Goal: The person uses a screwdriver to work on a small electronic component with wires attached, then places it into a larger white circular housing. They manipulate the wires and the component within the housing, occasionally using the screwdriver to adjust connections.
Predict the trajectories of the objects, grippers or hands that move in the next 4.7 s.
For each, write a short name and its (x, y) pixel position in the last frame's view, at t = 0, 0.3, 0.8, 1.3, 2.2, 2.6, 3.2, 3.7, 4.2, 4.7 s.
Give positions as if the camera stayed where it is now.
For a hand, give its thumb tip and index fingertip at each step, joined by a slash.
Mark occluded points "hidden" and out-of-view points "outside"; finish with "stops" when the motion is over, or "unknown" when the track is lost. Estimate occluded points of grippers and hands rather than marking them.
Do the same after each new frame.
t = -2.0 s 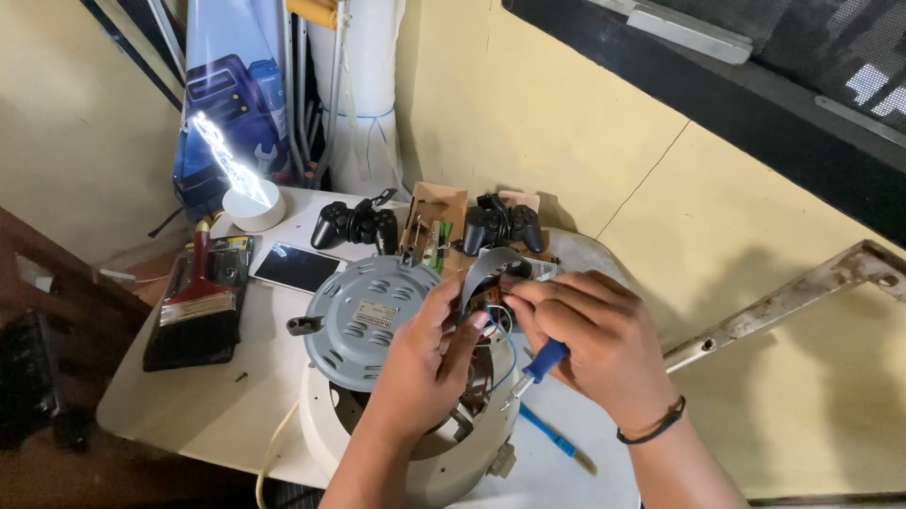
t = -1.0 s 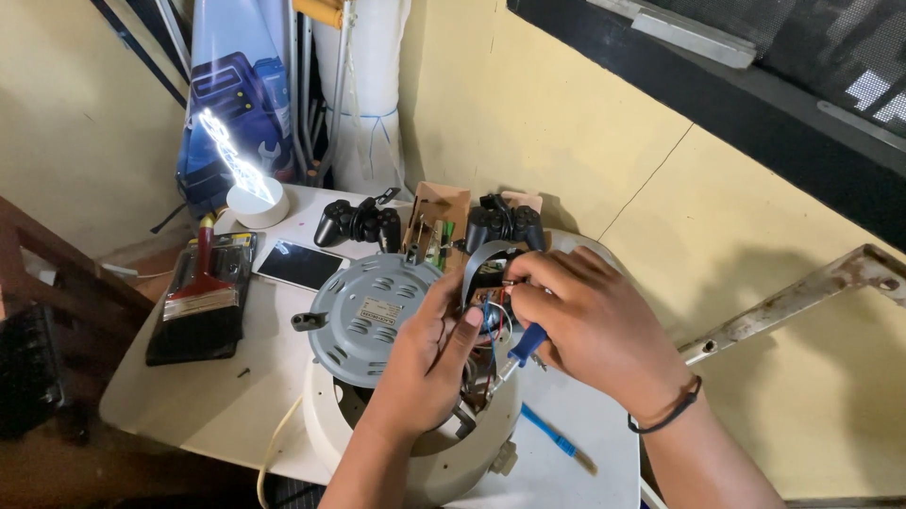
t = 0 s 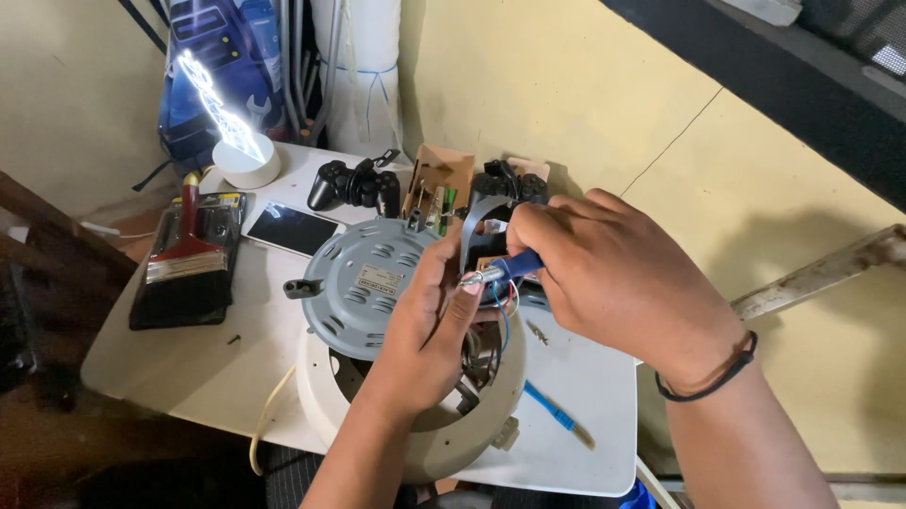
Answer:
blue-handled screwdriver: (510, 267) (494, 270) (473, 265) (472, 275) (477, 275) stops
left hand: (472, 284)/(472, 224) (460, 279)/(468, 228) (470, 276)/(473, 237) (472, 281)/(473, 240) (461, 278)/(465, 232) (461, 278)/(463, 227) (462, 279)/(461, 231) (456, 275)/(464, 237) (464, 280)/(461, 231) (462, 282)/(459, 234)
right hand: (547, 254)/(536, 253) (545, 250)/(522, 252) (540, 250)/(519, 252) (543, 262)/(519, 263) (546, 258)/(523, 265) (539, 260)/(520, 263) (544, 263)/(521, 263) (546, 273)/(513, 263) (542, 266)/(514, 260) (537, 269)/(514, 261)

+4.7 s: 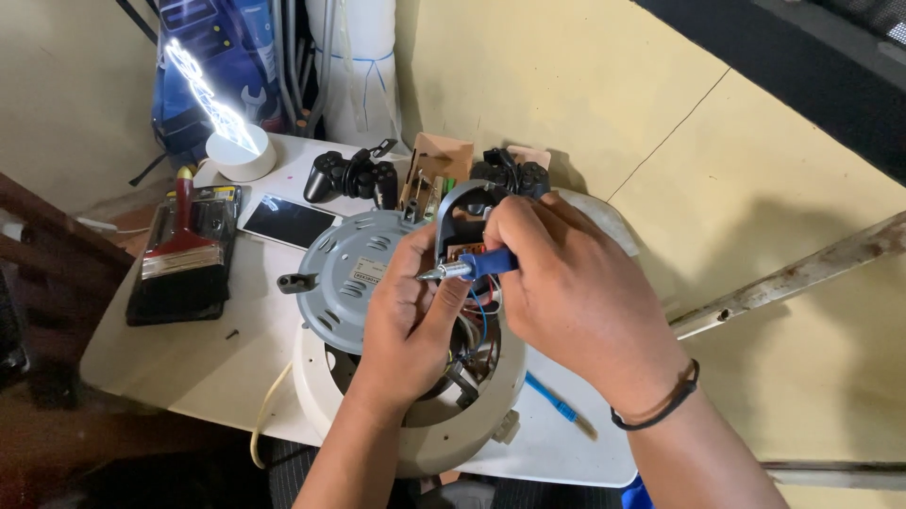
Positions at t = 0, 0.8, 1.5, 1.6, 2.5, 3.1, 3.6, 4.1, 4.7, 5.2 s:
blue-handled screwdriver: (478, 264) (485, 267) (552, 314) (546, 313) (540, 320) (532, 324) (522, 329) (509, 324) stops
tiny metal screw: hidden hidden (501, 254) (498, 251) (487, 242) (493, 240) (484, 239) (491, 236) (477, 235) (473, 234)
right hand: (536, 260)/(511, 252) (522, 256)/(504, 246) (506, 267)/(556, 302) (501, 264)/(551, 302) (489, 259)/(529, 299) (493, 260)/(533, 292) (490, 264)/(526, 297) (503, 260)/(530, 295) (484, 260)/(515, 296) (481, 251)/(517, 296)

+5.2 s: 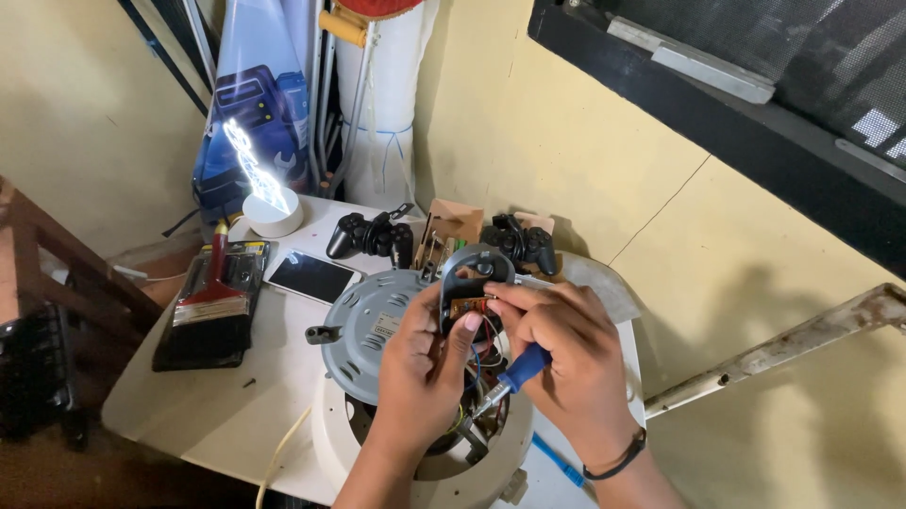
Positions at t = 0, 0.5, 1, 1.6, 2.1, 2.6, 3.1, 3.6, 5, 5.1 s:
blue-handled screwdriver: (515, 376) (578, 386) (561, 358) (549, 302) (508, 303) (523, 328) (531, 337) (576, 363) (574, 388) (576, 381)
gray control panel with wired circuit board: (474, 288) (472, 287) (475, 289) (472, 289) (476, 293) (489, 306) (499, 311) (507, 333) stops
left hand: (471, 320)/(464, 283) (470, 321)/(462, 278) (471, 320)/(462, 277) (470, 321)/(459, 279) (483, 320)/(489, 293) (491, 338)/(473, 274) (496, 343)/(490, 282) (515, 356)/(507, 297) stops
right hand: (495, 311)/(527, 352) (523, 358)/(556, 378) (537, 362)/(529, 340) (524, 308)/(519, 298) (521, 292)/(480, 284) (532, 308)/(507, 315) (524, 332)/(516, 327) (527, 352)/(562, 352) (530, 360)/(566, 363) (531, 356)/(574, 358)

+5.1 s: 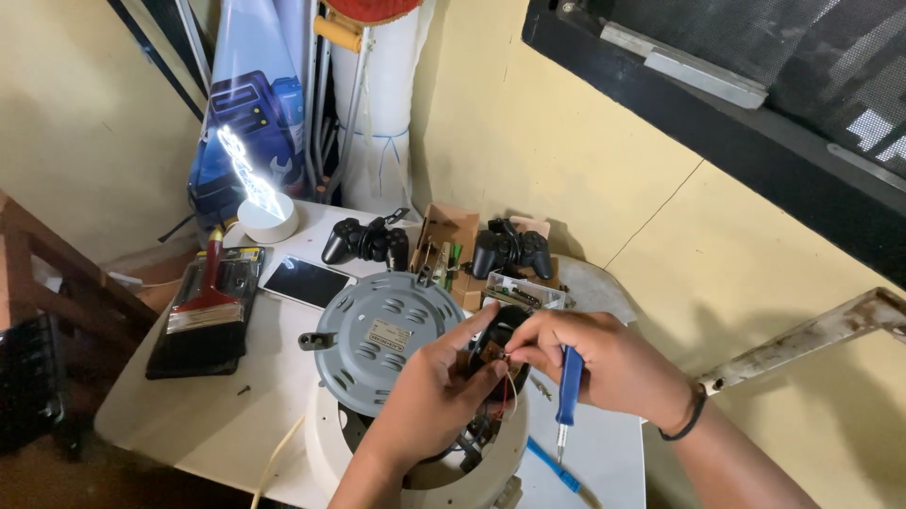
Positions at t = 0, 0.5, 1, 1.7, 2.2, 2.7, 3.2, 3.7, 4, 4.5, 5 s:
blue-handled screwdriver: (568, 392) (557, 374) (564, 370) (586, 385) (585, 409) (562, 415) (552, 409) (537, 380) (526, 380) (518, 391) (522, 397)
gray control panel with wired circuit board: (498, 338) (500, 339) (503, 336) (508, 330) (500, 319) (496, 317) (488, 313) (484, 307) (478, 308) (471, 305) (467, 305)
tiny metal screw: hidden hidden hidden (521, 335) (529, 340) (517, 340) (509, 332) (488, 328) stops
left hand: (506, 366)/(498, 301) (510, 369)/(504, 301) (511, 363)/(506, 301) (508, 363)/(504, 298) (493, 353)/(479, 289) (490, 352)/(475, 289) (486, 345)/(466, 282) (480, 342)/(463, 281) (475, 343)/(456, 280) (469, 341)/(449, 277) (465, 338)/(442, 274)
right hand: (523, 367)/(566, 368) (515, 350)/(556, 345) (520, 344)/(564, 343) (545, 341)/(578, 348) (554, 357)/(594, 374) (536, 353)/(577, 380) (528, 349)/(566, 374) (505, 329)/(549, 341) (499, 333)/(541, 344) (497, 342)/(531, 355) (501, 335)/(543, 364)

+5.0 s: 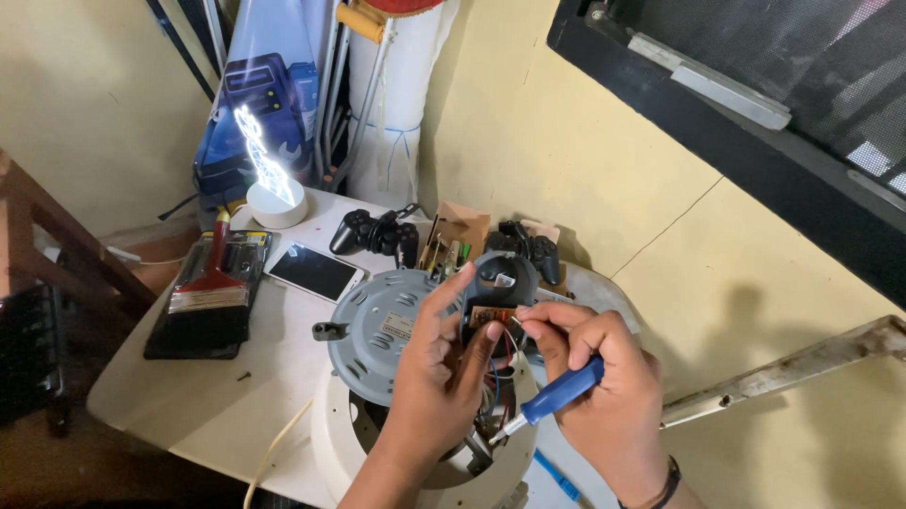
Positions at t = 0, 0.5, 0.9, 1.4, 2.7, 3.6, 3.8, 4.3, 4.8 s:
blue-handled screwdriver: (555, 396) (549, 397) (557, 369) (535, 363) (534, 284) (571, 260) (540, 262) (532, 261) (527, 268)
gray control panel with wired circuit board: (498, 300) (494, 296) (498, 293) (490, 292) (479, 298) (495, 303) stops
left hand: (495, 333)/(474, 267) (491, 329)/(471, 265) (493, 331)/(472, 265) (491, 330)/(473, 266) (482, 317)/(458, 266) (494, 325)/(470, 269) stops
right hand: (534, 332)/(579, 363) (531, 333)/(574, 364) (527, 315)/(571, 330) (520, 326)/(551, 329) (525, 287)/(545, 269) (568, 266)/(563, 247) (530, 272)/(529, 260) (522, 262)/(523, 255) (513, 280)/(514, 269)

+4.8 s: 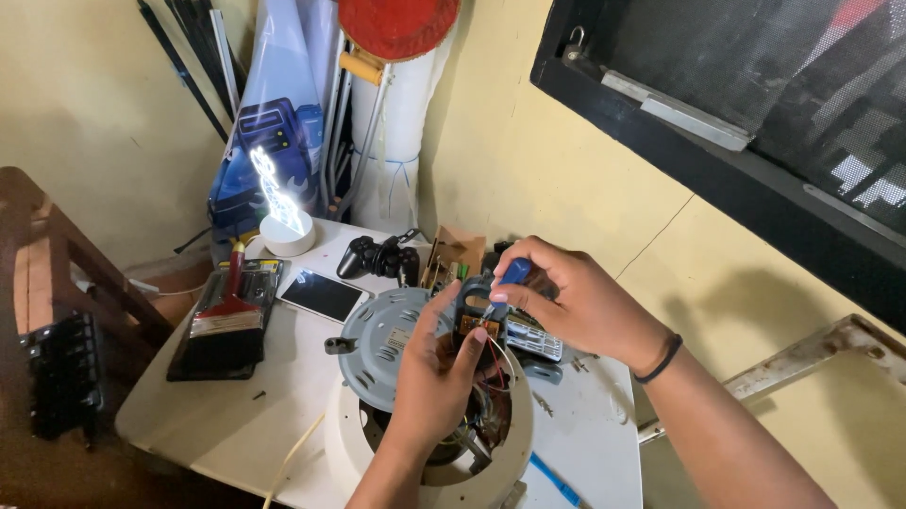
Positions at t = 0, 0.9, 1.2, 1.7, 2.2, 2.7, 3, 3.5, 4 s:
blue-handled screwdriver: (508, 281) (503, 288) (506, 283) (508, 290) (506, 294) (498, 310) (496, 310) (487, 322) (504, 338)
left hand: (481, 333)/(461, 284) (475, 330)/(456, 282) (475, 328)/(456, 282) (474, 329)/(456, 281) (474, 327)/(457, 283) (474, 328)/(452, 284) (478, 335)/(457, 290) (471, 332)/(460, 307) (470, 335)/(457, 306)
right hand: (496, 292)/(497, 283) (491, 304)/(485, 286) (493, 294)/(489, 282) (499, 306)/(492, 287) (498, 310)/(492, 289) (500, 328)/(499, 298) (488, 326)/(512, 301) (486, 332)/(533, 332) (499, 354)/(534, 350)

